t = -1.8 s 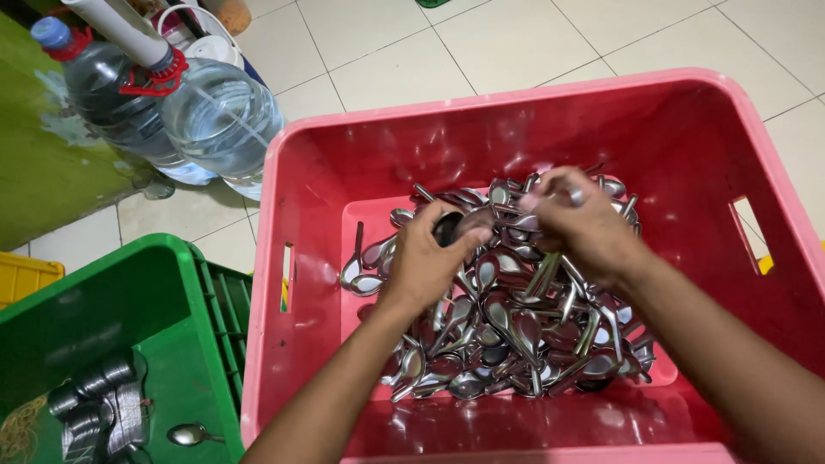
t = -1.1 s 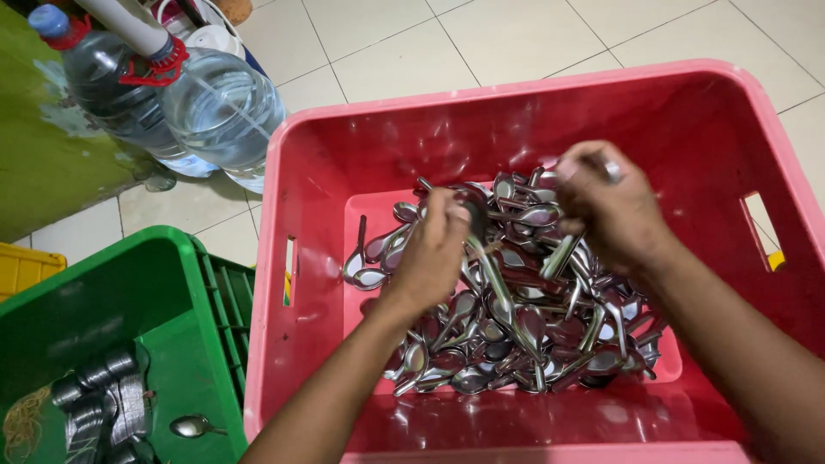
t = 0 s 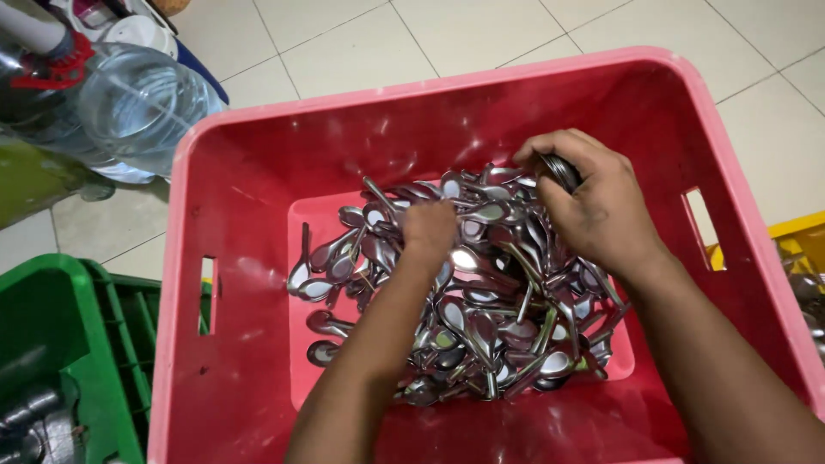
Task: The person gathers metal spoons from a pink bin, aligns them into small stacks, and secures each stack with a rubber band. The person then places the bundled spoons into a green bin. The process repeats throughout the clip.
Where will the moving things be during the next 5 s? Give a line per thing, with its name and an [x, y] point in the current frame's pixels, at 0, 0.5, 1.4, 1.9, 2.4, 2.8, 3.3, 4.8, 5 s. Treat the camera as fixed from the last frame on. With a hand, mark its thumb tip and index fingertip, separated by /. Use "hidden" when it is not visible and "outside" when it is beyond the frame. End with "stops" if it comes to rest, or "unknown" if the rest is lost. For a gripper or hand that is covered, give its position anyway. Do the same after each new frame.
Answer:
stack of metal spoons: [558, 174] [546, 184] [525, 194] [551, 200] [542, 167] [596, 181] [492, 243] [510, 243] [536, 232]
left hand: [447, 216]/[438, 217] [472, 216]/[469, 226] [469, 238]/[477, 269] [404, 260]/[392, 270] [420, 268]/[416, 257] [440, 259]/[438, 241] [465, 232]/[452, 225] [415, 200]/[450, 202] [403, 276]/[419, 252]
right hand: [549, 186]/[520, 156] [504, 156]/[528, 135] [515, 158]/[520, 129] [515, 222]/[530, 211] [529, 171]/[535, 159] [605, 146]/[609, 110] [464, 250]/[473, 233] [496, 216]/[496, 203] [525, 204]/[515, 179]

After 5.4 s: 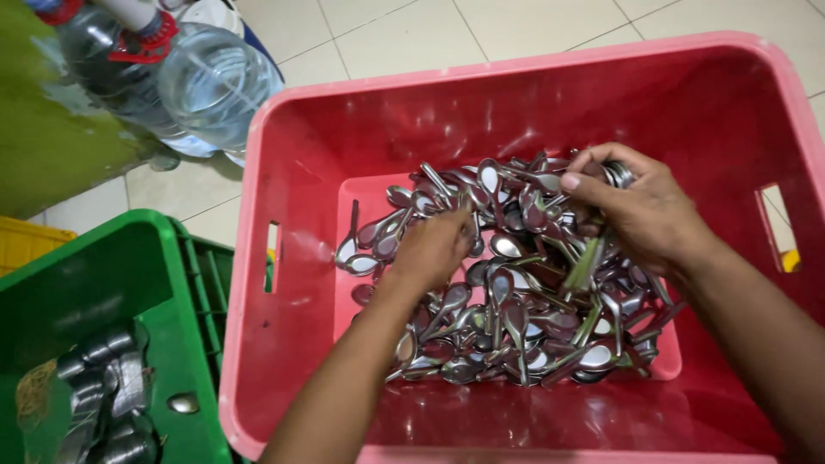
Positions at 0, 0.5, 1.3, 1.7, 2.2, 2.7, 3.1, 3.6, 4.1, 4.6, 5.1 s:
stack of metal spoons: [599, 217] [580, 208] [566, 227] [563, 222] [590, 221] [599, 209] [604, 223] [578, 246] [591, 215] [584, 232] [571, 238]
metal soup spoon: hidden hidden [501, 251] [537, 234] [528, 240] hidden hidden hidden hidden hidden hidden
metal soup spoon: hidden hidden hidden hidden hidden hidden hidden hidden [490, 228] [540, 237] hidden
left hand: [458, 240]/[465, 224] [492, 230]/[499, 210] [493, 240]/[488, 235] [543, 243]/[526, 206] [522, 223]/[511, 171] [478, 251]/[467, 270] [467, 247]/[469, 253] [500, 250]/[494, 247] [493, 229]/[484, 229] [505, 217]/[498, 211] [502, 182]/[522, 200]
right hand: [572, 183]/[573, 179] [568, 186]/[561, 160] [526, 252]/[534, 222] [550, 216]/[536, 187] [560, 194]/[560, 174] [594, 168]/[577, 147] [565, 200]/[573, 198] [557, 224]/[536, 202] [549, 241]/[555, 213] [558, 222]/[538, 193] [546, 222]/[536, 208]

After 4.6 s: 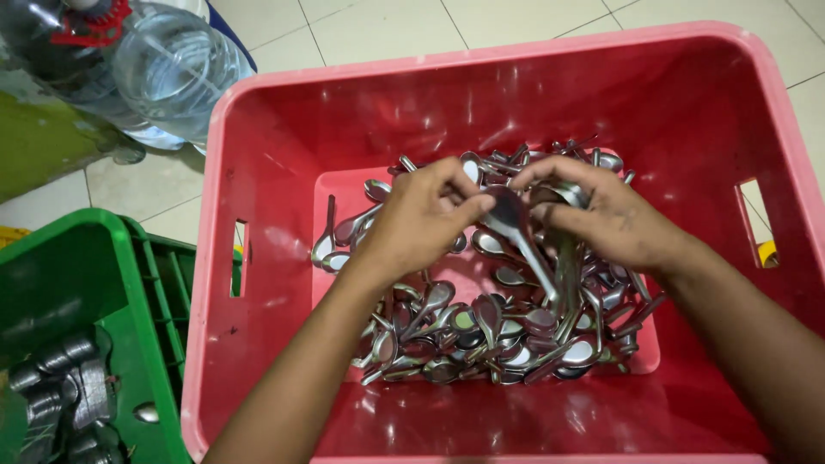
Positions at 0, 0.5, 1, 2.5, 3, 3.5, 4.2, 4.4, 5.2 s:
stack of metal spoons: [562, 226] [550, 233] [573, 211] [558, 194] [572, 202] [640, 160] [532, 229] [525, 235] [572, 189]
small bunch of metal spoons: hidden hidden hidden [524, 262] [555, 275] [572, 273] [502, 252] [513, 274] [482, 228]
left hand: [482, 212]/[475, 205] [478, 175]/[499, 194] [460, 252]/[462, 246] [478, 259]/[485, 250] [510, 267]/[511, 261] [511, 251]/[525, 258] [466, 214]/[484, 188] [509, 241]/[522, 250] [480, 219]/[506, 231]
right hand: [536, 216]/[516, 186] [523, 216]/[513, 202] [534, 207]/[534, 193] [531, 214]/[521, 181] [543, 215]/[536, 189] [647, 109]/[652, 67] [506, 237]/[507, 203] [496, 227]/[500, 196] [558, 166]/[563, 135]

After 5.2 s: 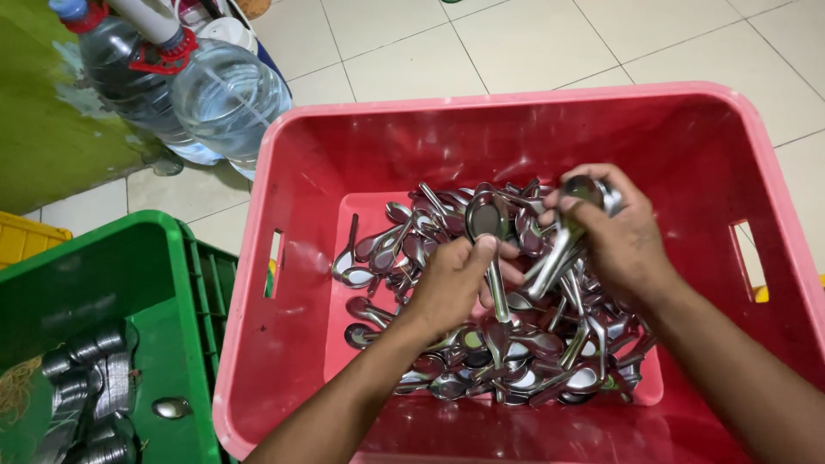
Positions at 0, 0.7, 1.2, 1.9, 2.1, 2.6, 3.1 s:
stack of metal spoons: [574, 222] [534, 252] [601, 218] [533, 263] [475, 307] [321, 359] [337, 353]
small bunch of metal spoons: [490, 251] [510, 278] hidden hidden hidden hidden hidden
left hand: [489, 243]/[512, 256] [518, 262]/[520, 272] [464, 292]/[448, 309] [526, 324]/[507, 325] [473, 397]/[492, 367] [341, 457]/outside [9, 434]/[17, 422]
right hand: [562, 201]/[568, 174] [514, 253]/[524, 218] [593, 186]/[592, 150] [513, 241]/[517, 216] [448, 305]/[456, 270] [302, 345]/[300, 319] [338, 377]/[316, 355]

